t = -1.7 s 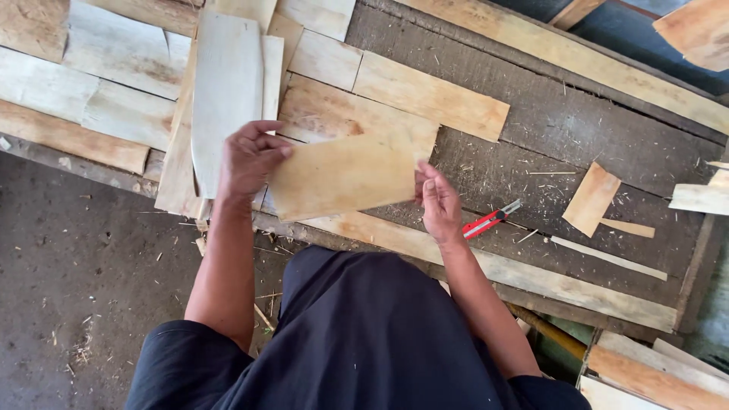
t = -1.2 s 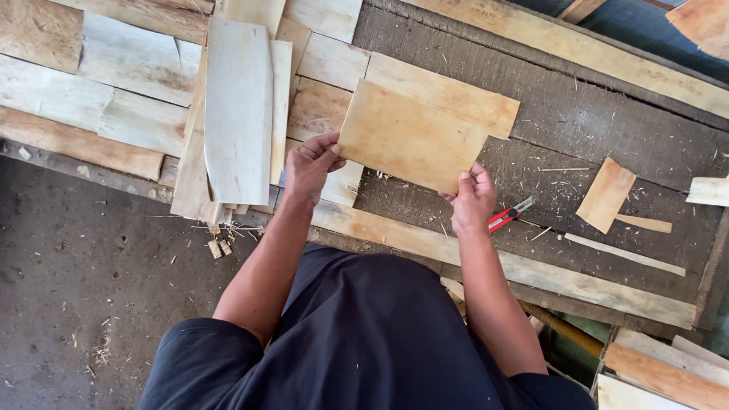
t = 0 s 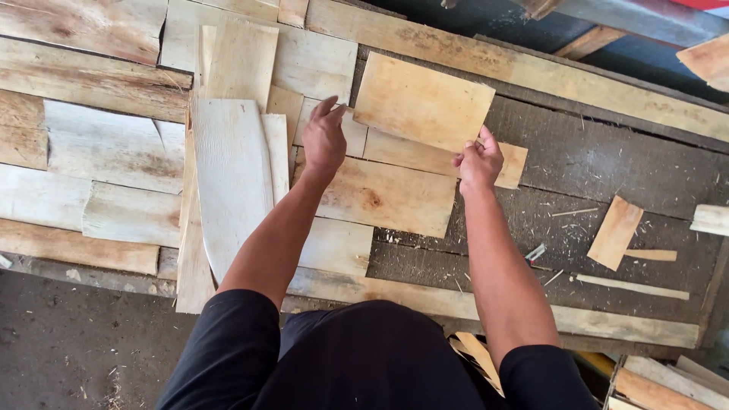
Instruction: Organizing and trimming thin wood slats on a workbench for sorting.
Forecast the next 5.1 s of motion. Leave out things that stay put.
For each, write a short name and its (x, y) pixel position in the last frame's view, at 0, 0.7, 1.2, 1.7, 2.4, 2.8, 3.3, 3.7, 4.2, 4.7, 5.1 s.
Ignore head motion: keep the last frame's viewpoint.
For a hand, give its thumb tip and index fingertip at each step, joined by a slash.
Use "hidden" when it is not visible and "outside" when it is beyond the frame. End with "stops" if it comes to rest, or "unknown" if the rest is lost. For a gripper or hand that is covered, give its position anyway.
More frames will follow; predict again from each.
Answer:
tan rectangular veneer sheet: (424, 101) (409, 82) (405, 83) stops
left hand: (335, 119)/(342, 107) (338, 108)/(345, 97) (339, 108)/(344, 97) (342, 102)/(344, 105) (344, 104)/(347, 102) (338, 107)/(346, 100) (337, 110)/(343, 105) (336, 109)/(342, 107) (335, 106)/(344, 103) stops
right hand: (467, 142)/(476, 124) (457, 114)/(465, 98) (455, 113)/(460, 105) (451, 117)/(459, 108) (454, 118)/(460, 110) stops

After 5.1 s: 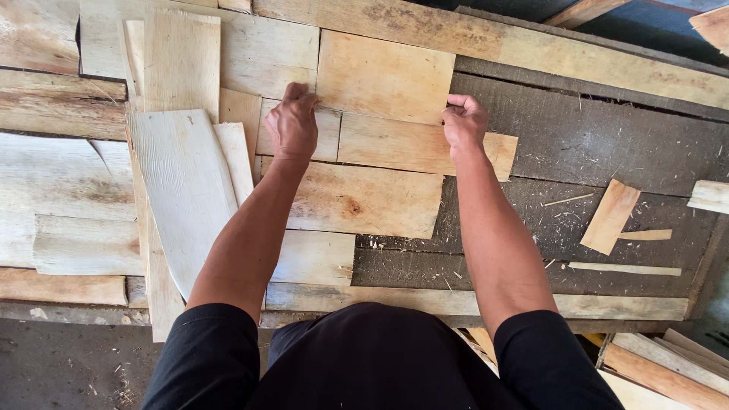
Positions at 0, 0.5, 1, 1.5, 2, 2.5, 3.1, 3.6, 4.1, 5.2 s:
left hand: (311, 102)/(317, 99) (309, 102)/(316, 98) (320, 124)/(322, 118) (349, 173)/(346, 149) (350, 174)/(347, 150) (349, 176)/(348, 158) (349, 176)/(347, 160) (349, 176)/(347, 161) (348, 176)/(345, 161) (342, 152)/(336, 133)
right hand: (443, 110)/(446, 99) (445, 110)/(451, 98) (505, 167)/(527, 154) (497, 172)/(516, 158) (504, 167)/(514, 159) (507, 156)/(511, 156) (510, 154)/(514, 147) (510, 154)/(513, 148) (508, 154)/(512, 147) (471, 139)/(478, 124)

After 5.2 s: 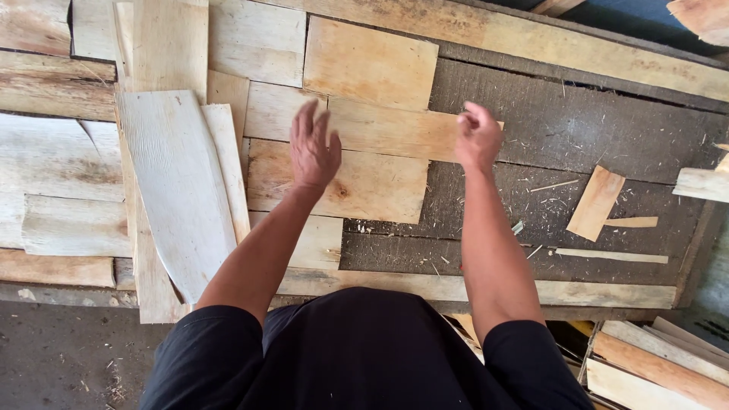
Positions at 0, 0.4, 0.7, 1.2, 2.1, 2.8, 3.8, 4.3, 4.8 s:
tan rectangular veneer sheet: (370, 64) (365, 61) (369, 69) (422, 190) (497, 206) (505, 218) (499, 211) stops
red utility knife: (516, 229) (516, 229) (516, 229) (516, 229) (525, 247) (553, 256) (544, 201) stops
left hand: (335, 133)/(329, 114) (319, 102)/(302, 75) (301, 88)/(298, 76) (367, 202)/(364, 178) (454, 236)/(449, 227) (448, 246)/(449, 233) (467, 250)/(489, 229) (468, 253)/(491, 228) (476, 260)/(493, 230)
right hand: (464, 120)/(471, 105) (428, 100)/(434, 87) (430, 102)/(432, 89) (486, 170)/(484, 157) (504, 249)/(515, 246) (528, 262)/(552, 243) (521, 211)/(544, 189) (518, 210)/(544, 186) (524, 208)/(547, 183)

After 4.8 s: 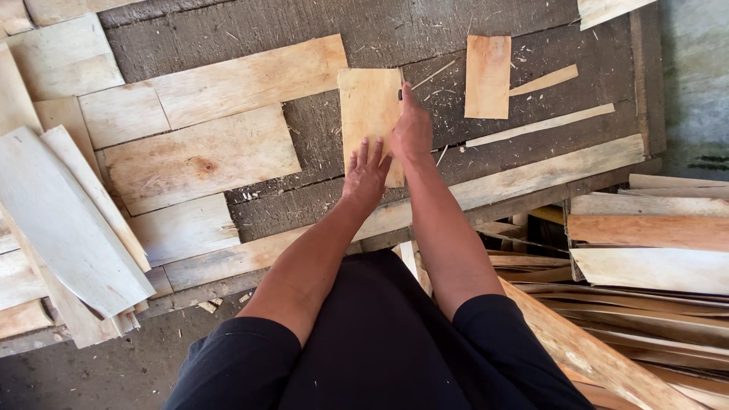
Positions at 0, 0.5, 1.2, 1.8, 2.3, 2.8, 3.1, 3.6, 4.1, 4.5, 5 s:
red utility knife: (402, 93) (399, 97) (403, 120) (405, 147) (405, 170) (404, 190) (405, 204) (412, 207) (399, 104) (399, 101) (398, 96)
right hand: (402, 116)/(409, 80) (402, 129)/(407, 87) (404, 149)/(410, 110) (409, 170)/(411, 136) (409, 194)/(410, 160) (409, 220)/(409, 184) (412, 235)/(410, 197) (419, 222)/(416, 192) (400, 119)/(407, 88) (400, 117)/(406, 85) (403, 115)/(405, 81)

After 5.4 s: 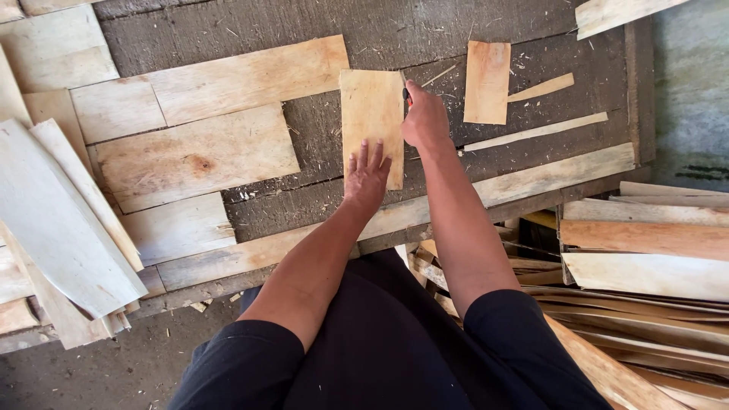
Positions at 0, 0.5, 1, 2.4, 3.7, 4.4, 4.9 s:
tan rectangular veneer sheet: (372, 129) (373, 131) (374, 131) (371, 125) (392, 136) (276, 79) (196, 36)
red utility knife: (406, 95) (407, 113) (407, 144) (406, 209) (467, 155) stops
left hand: (378, 183)/(388, 155) (377, 183)/(388, 156) (377, 183)/(388, 157) (378, 184)/(386, 160) (376, 176)/(370, 178) (322, 136)/(322, 133) (107, 104)/(105, 89)
right hand: (409, 115)/(410, 80) (411, 134)/(411, 100) (407, 162)/(410, 133) (412, 233)/(410, 205) (402, 188)/(428, 164) (331, 134)/(332, 126) (259, 53)/(258, 53)

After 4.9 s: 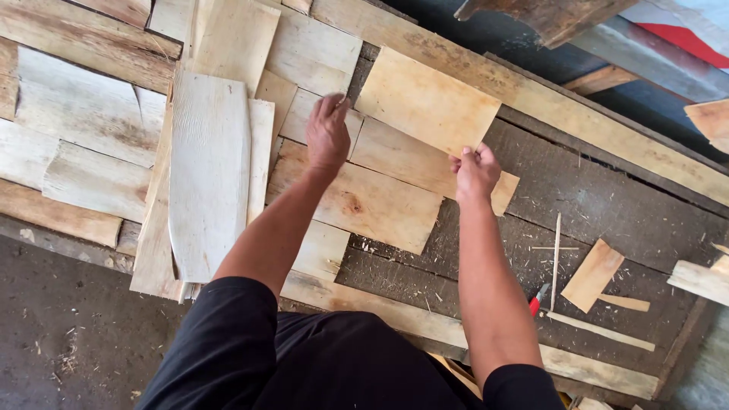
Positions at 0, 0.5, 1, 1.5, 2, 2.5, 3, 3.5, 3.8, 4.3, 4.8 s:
tan rectangular veneer sheet: (427, 102) (416, 93) (413, 92) (409, 91) (408, 90) (407, 88) (407, 90) (410, 96) (438, 100) (439, 200) (413, 103)
left hand: (341, 115)/(348, 104) (337, 109)/(345, 98) (340, 107)/(346, 96) (340, 103)/(343, 93) (340, 102)/(344, 90) (339, 102)/(344, 89) (338, 105)/(343, 93) (335, 104)/(341, 92) (330, 96)/(339, 84) (420, 175)/(424, 173) (382, 122)/(377, 115)
right hand: (466, 147)/(464, 145) (457, 132)/(456, 129) (455, 129)/(453, 127) (453, 127)/(461, 122) (454, 127)/(461, 117) (451, 129)/(463, 118) (458, 126)/(466, 120) (466, 118)/(462, 127) (503, 132)/(495, 135) (467, 131)/(467, 127) (463, 148)/(463, 144)

